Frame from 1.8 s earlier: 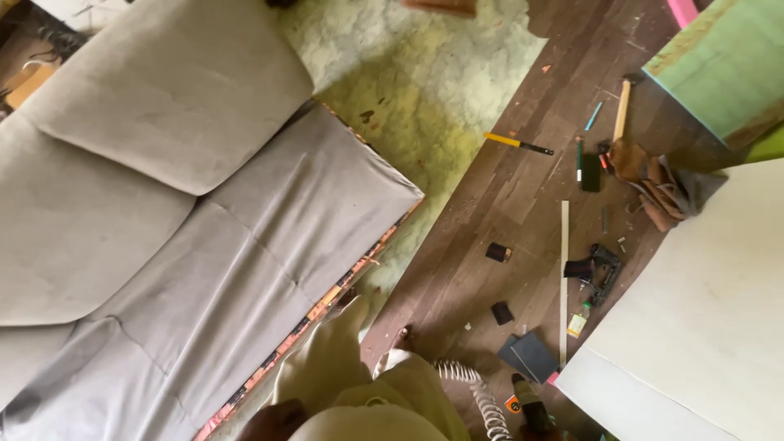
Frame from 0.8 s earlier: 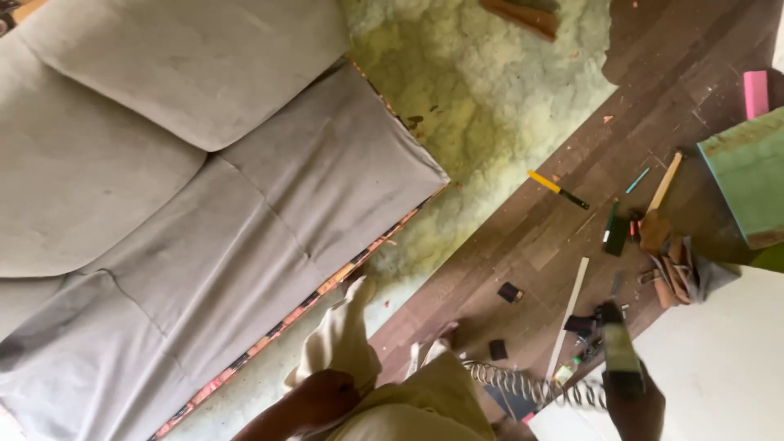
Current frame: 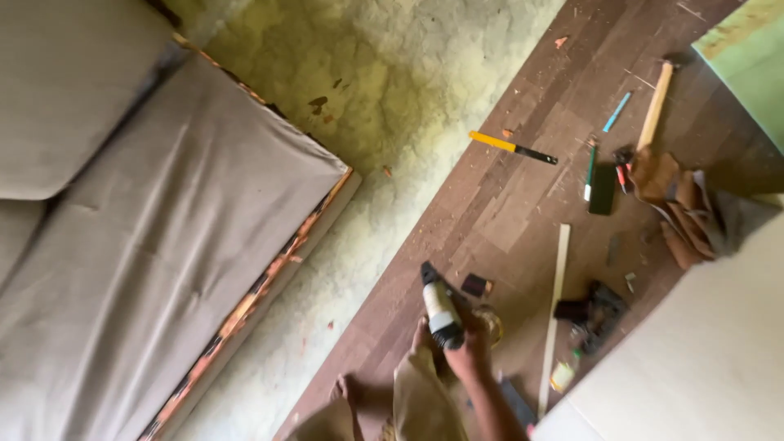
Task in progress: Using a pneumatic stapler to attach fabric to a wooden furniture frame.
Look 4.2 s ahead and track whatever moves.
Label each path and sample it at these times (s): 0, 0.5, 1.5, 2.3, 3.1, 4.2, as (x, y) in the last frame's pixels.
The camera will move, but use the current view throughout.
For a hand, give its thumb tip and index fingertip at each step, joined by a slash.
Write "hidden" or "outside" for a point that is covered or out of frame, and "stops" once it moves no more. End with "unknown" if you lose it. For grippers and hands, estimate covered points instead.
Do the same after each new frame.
pneumatic stapler: (443, 309) (422, 271) (443, 186) (381, 221) (365, 190) (357, 206)
grey upholstery fabric: (153, 245) (153, 245) (212, 237) (191, 193) (230, 183) (216, 182)
left hand: (303, 380)/(294, 360) (299, 265)/(285, 240) (300, 233)/(302, 217) (318, 224)/(323, 208) (323, 212)/(327, 197) (322, 217)/(328, 203)
right hand: (445, 313)/(454, 289) (420, 287)/(429, 280) (439, 206)/(451, 200) (371, 235)/(383, 229) (367, 203)/(373, 203) (358, 218)/(364, 216)

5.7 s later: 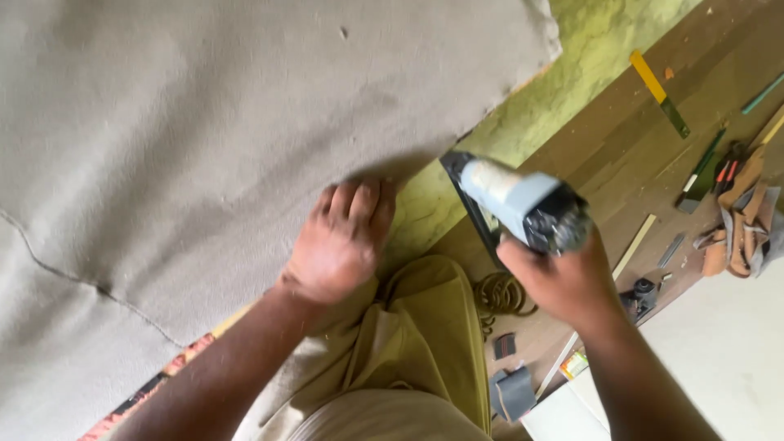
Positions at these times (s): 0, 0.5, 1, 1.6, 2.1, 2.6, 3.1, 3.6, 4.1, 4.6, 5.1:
pneumatic stapler: (514, 206) (493, 194) (502, 194) (476, 199) (471, 225) (434, 218) (410, 248) (416, 261) (389, 279) (377, 277) (372, 273)
grey upholstery fabric: (208, 141) (168, 168) (143, 183) (129, 189) (121, 201) (107, 213) (90, 215) (84, 237) (84, 237) (82, 243) (64, 253)
left hand: (371, 219)/(385, 181) (377, 217)/(391, 183) (371, 218)/(385, 183) (375, 222)/(391, 191) (339, 242)/(353, 205) (344, 254)/(355, 226) (325, 258)/(339, 225) (297, 287)/(306, 258) (274, 294)/(285, 258) (284, 295)/(295, 264) (262, 312)/(281, 276)
right hand: (510, 245)/(515, 216) (494, 230)/(499, 220) (496, 234)/(503, 232) (476, 235)/(481, 236) (468, 264)/(470, 264) (438, 258)/(452, 251) (416, 287)/(428, 288) (410, 301)/(421, 296) (386, 315)/(397, 319) (381, 315)/(392, 323) (382, 311)/(400, 305)

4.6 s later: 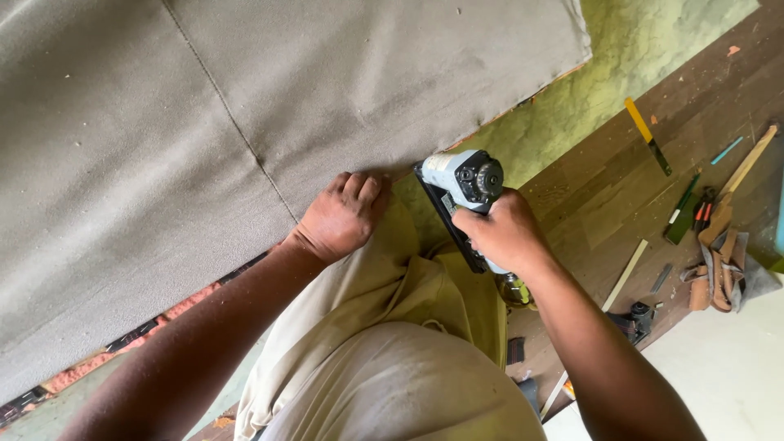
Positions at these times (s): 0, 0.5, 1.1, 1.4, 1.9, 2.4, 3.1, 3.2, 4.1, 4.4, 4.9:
pneumatic stapler: (461, 183) (451, 187) (437, 194) (432, 194) (415, 201) (416, 218) (400, 217) (390, 220) (551, 238) (527, 215) (534, 195)
grey upholstery fabric: (239, 129) (230, 129) (225, 143) (214, 137) (206, 147) (202, 162) (185, 160) (194, 169) (211, 117) outside outside
left hand: (369, 209)/(384, 182) (355, 215)/(375, 186) (344, 228)/(357, 205) (345, 225)/(362, 204) (343, 230)/(360, 209) (309, 244)/(317, 221) (311, 247)/(322, 229) (314, 249)/(325, 230) (388, 204)/(391, 176) (482, 156)/(502, 96) (514, 117)/(528, 74)
right hand: (460, 214)/(466, 225) (457, 218)/(468, 219) (439, 226)/(449, 228) (439, 223)/(450, 220) (427, 234)/(439, 232) (420, 250)/(430, 247) (403, 251)/(414, 242) (399, 252)/(411, 246) (535, 261)/(550, 258) (521, 231)/(542, 214) (512, 214)/(533, 198)

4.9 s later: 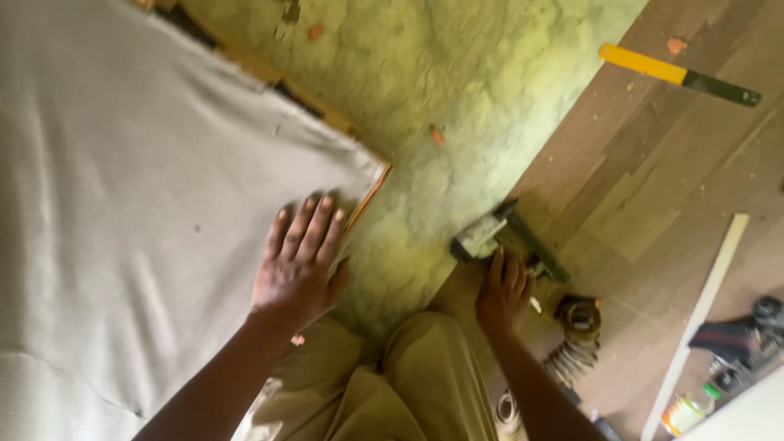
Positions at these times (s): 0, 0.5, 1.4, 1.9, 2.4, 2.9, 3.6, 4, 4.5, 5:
pneumatic stapler: (502, 239) (498, 249) (501, 241) (502, 246) (482, 275) outside outside outside outside outside
grey upholstery fabric: (147, 233) (147, 233) (147, 233) (147, 233) (147, 233) (147, 233) (40, 363) (10, 371) (50, 349) (127, 350)
left hand: (347, 259)/(338, 207) (325, 260)/(325, 217) (335, 261)/(335, 208) (330, 264)/(331, 206) (351, 281)/(345, 232) outside outside outside outside outside
right hand: (479, 271)/(499, 245) (464, 266)/(494, 255) (471, 266)/(500, 255) (471, 268)/(500, 254) (465, 288)/(487, 282) outside outside outside outside outside

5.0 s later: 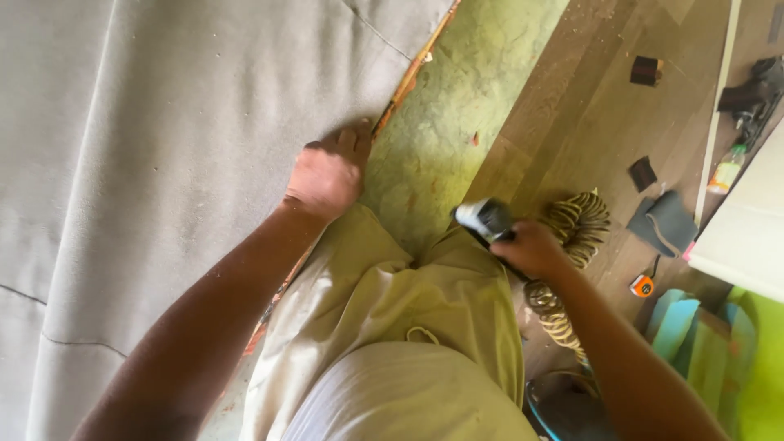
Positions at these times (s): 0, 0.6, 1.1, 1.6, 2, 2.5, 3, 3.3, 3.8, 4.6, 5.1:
pneumatic stapler: (485, 223) (484, 66) (472, 42) (476, 40) (456, 58) (455, 69) (441, 79) (451, 100) (414, 111) (407, 146) (439, 177)
grey upholstery fabric: (178, 165) (203, 146) (213, 148) (207, 151) (200, 154) (197, 161) (182, 153) (186, 171) (174, 184) (160, 204) (146, 229)
left hand: (350, 157)/(359, 115) (359, 156)/(387, 90) (373, 154)/(395, 88) (381, 158)/(392, 84) (372, 176)/(394, 86) (377, 144)/(380, 103) (372, 148)/(376, 113) (354, 169)/(355, 136) (360, 183)/(361, 155) (343, 199)/(346, 175) (296, 244)/(302, 204)
right hand: (494, 252)/(505, 244) (491, 99)/(482, 75) (485, 75)/(478, 70) (481, 82)/(487, 78) (465, 87)/(475, 85) (468, 104)/(465, 104) (456, 112)/(465, 108) (461, 136)/(461, 135) (435, 144)/(449, 141) (422, 172)/(422, 164) (441, 203)/(445, 203)

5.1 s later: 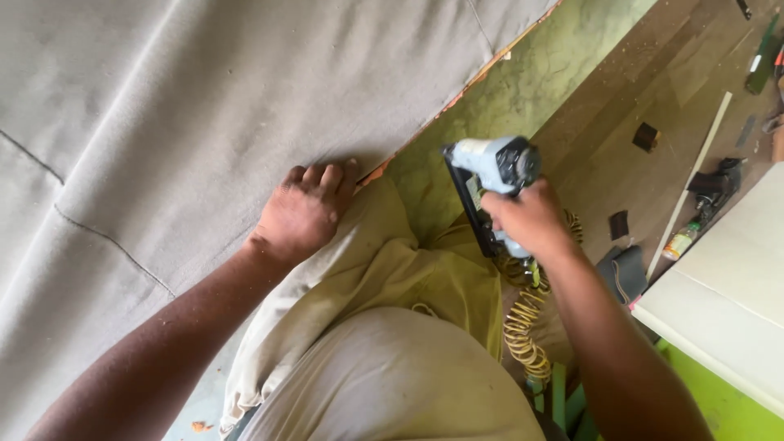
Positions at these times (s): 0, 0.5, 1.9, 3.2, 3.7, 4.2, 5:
pneumatic stapler: (490, 172) (451, 154) (421, 188) (376, 211) (388, 208) (360, 227) (359, 229)
grey upholstery fabric: (190, 135) (183, 144) (160, 169) (131, 190) (131, 196) (119, 210) (112, 213)
left hand: (334, 197)/(351, 159) (346, 192)/(358, 166) (326, 216)/(343, 187) (315, 243)/(311, 218) (286, 257)/(307, 227) (286, 263)/(300, 237) (273, 275)/(293, 248)
right hand: (486, 195)/(487, 197) (455, 186)/(456, 187) (428, 219)/(434, 220) (387, 236)/(398, 229) (399, 242)/(407, 236) (377, 254)/(389, 245) (376, 257)/(387, 247)

